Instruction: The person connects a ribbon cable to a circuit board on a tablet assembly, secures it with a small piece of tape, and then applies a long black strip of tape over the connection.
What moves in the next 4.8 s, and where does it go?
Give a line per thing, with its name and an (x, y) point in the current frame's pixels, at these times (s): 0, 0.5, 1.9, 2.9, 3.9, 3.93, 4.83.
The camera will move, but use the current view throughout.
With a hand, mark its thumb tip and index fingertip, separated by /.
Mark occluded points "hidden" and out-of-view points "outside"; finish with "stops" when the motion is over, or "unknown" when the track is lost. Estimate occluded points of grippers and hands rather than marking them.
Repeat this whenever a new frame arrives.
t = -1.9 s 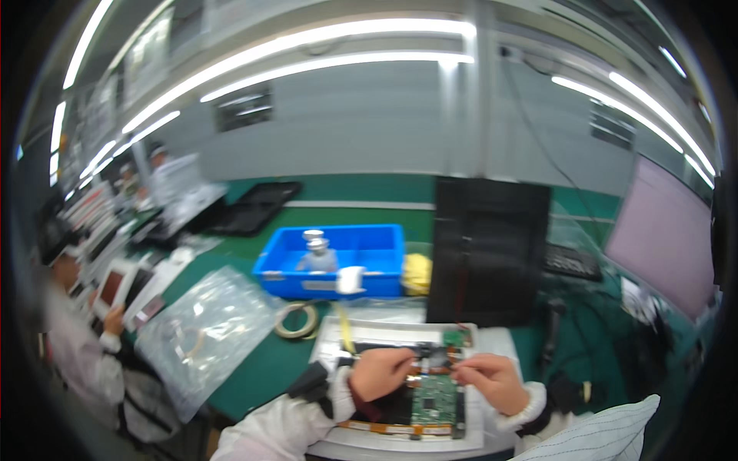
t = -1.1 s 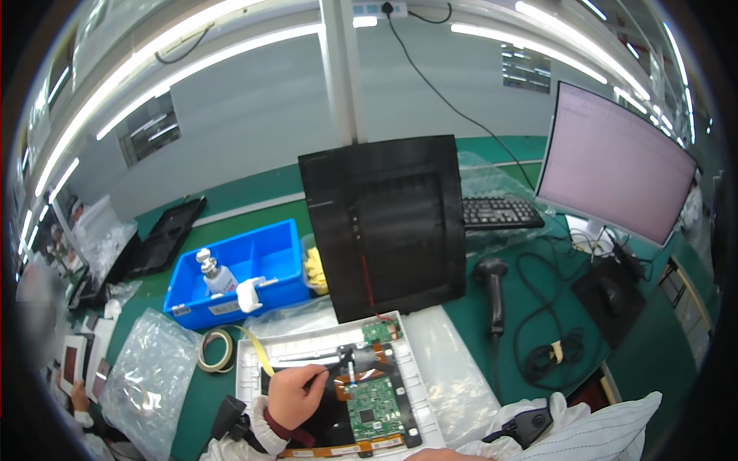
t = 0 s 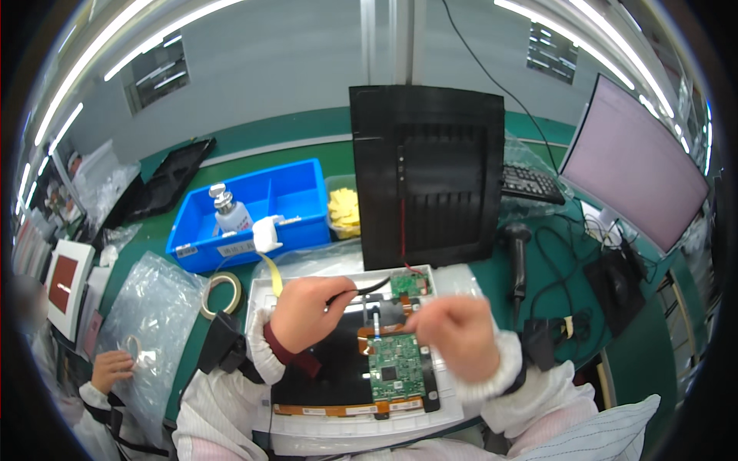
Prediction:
small piece of black tape: (376, 286) (381, 301) (374, 319) (373, 319) (367, 344) stops
left hand: (349, 295)/(350, 293) (357, 311)/(360, 310) (365, 327)/(365, 327) (335, 308)/(335, 297) (361, 351)/(367, 351) (361, 351)/(367, 351) (360, 347)/(362, 342)
right hand: (413, 318)/(403, 319) (396, 285)/(392, 287) (375, 329)/(377, 321) (378, 323)/(369, 316) (372, 348)/(366, 342) (372, 348)/(365, 342) (371, 347)/(371, 338)

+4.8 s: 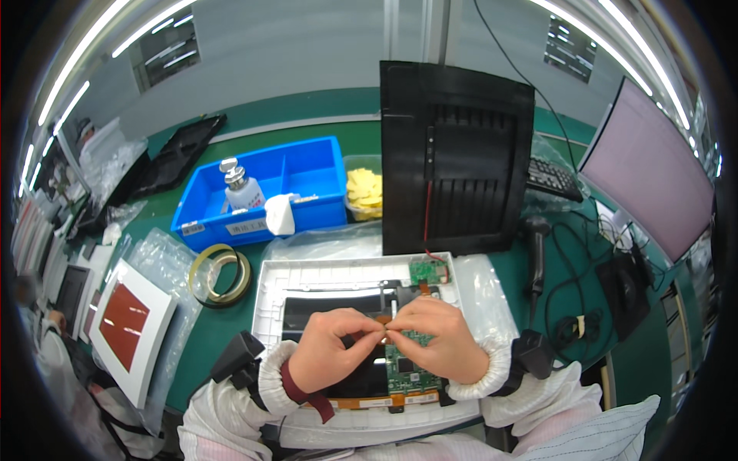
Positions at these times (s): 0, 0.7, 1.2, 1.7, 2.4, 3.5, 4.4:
small piece of black tape: (384, 332) (384, 333) (381, 332) (383, 334) (357, 325) (358, 318) (358, 317)
left hand: (380, 337)/(382, 331) (380, 336)/(380, 332) (375, 336)/(377, 333) (376, 336)/(379, 332) (343, 326)/(342, 323) (349, 319)/(343, 320) (343, 317)/(342, 317)
right hand: (392, 338)/(392, 328) (393, 338)/(390, 330) (393, 337)/(389, 329) (392, 338)/(388, 331) (374, 329)/(377, 328) (369, 331)/(375, 325) (372, 324)/(375, 324)

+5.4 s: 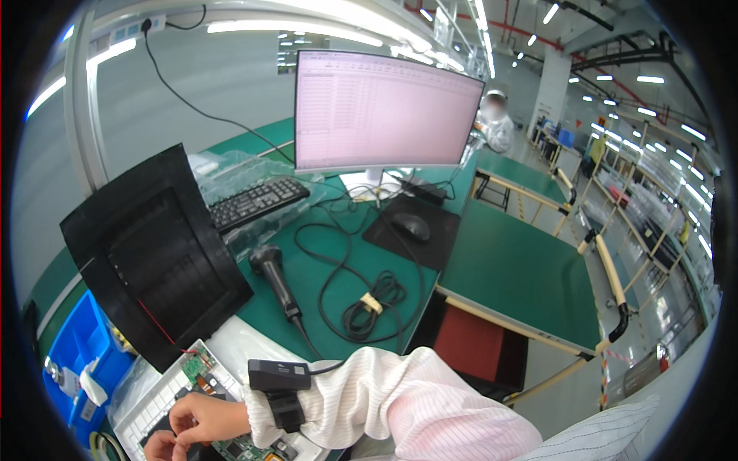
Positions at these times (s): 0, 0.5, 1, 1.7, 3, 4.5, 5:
small piece of black tape: (178, 438) (177, 438) (176, 438) (171, 439) (174, 389) (166, 397) (171, 395)
left hand: (182, 443)/(186, 445) (176, 442)/(181, 443) (177, 443)/(179, 440) (174, 440)/(169, 443) (178, 403)/(168, 397) (166, 405)/(163, 406) (170, 399)/(168, 398)
right hand: (182, 446)/(185, 437) (182, 444)/(187, 439) (181, 441)/(186, 438) (174, 443)/(180, 440) (179, 381)/(177, 381) (173, 376)/(169, 374) (179, 398)/(180, 397)

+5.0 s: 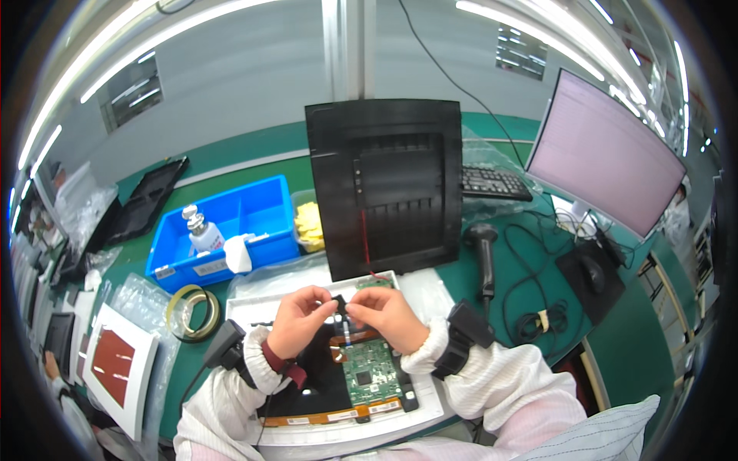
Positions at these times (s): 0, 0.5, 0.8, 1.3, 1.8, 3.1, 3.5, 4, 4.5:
small piece of black tape: (339, 303) (340, 304) (338, 306) (329, 300) (327, 304) (328, 327) (337, 333) stops
left hand: (334, 306)/(332, 304) (334, 306)/(331, 304) (333, 308)/(330, 308) (323, 305)/(320, 304) (324, 308)/(320, 308) (321, 330)/(318, 329) (328, 334)/(323, 333) (334, 341)/(331, 339) (335, 340)/(329, 336)
right hand: (347, 310)/(346, 309) (348, 308)/(345, 310) (349, 313)/(345, 315) (350, 310)/(346, 314) (349, 328)/(347, 329) (347, 335)/(344, 313) (348, 344)/(350, 338) stops

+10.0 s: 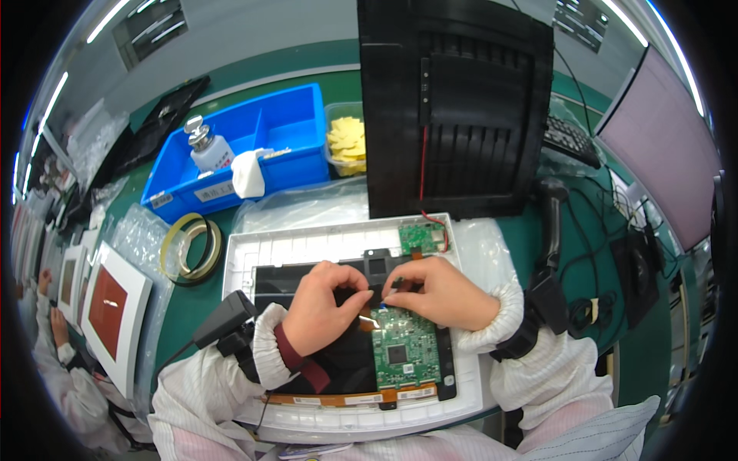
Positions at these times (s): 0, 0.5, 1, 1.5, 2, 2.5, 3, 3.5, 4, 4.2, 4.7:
left hand: (367, 299)/(361, 292) (369, 302)/(364, 296) (370, 303)/(365, 296) (367, 299)/(362, 291) (363, 298)/(360, 291) (366, 302)/(361, 292) (381, 300)/(376, 294) (367, 296)/(362, 289) (370, 300)/(364, 292) stops
right hand: (388, 302)/(386, 292) (391, 304)/(388, 296) (392, 304)/(388, 296) (392, 304)/(387, 297) (389, 301)/(386, 296) (392, 304)/(388, 298) (402, 300)/(401, 295) (391, 301)/(388, 296) unknown

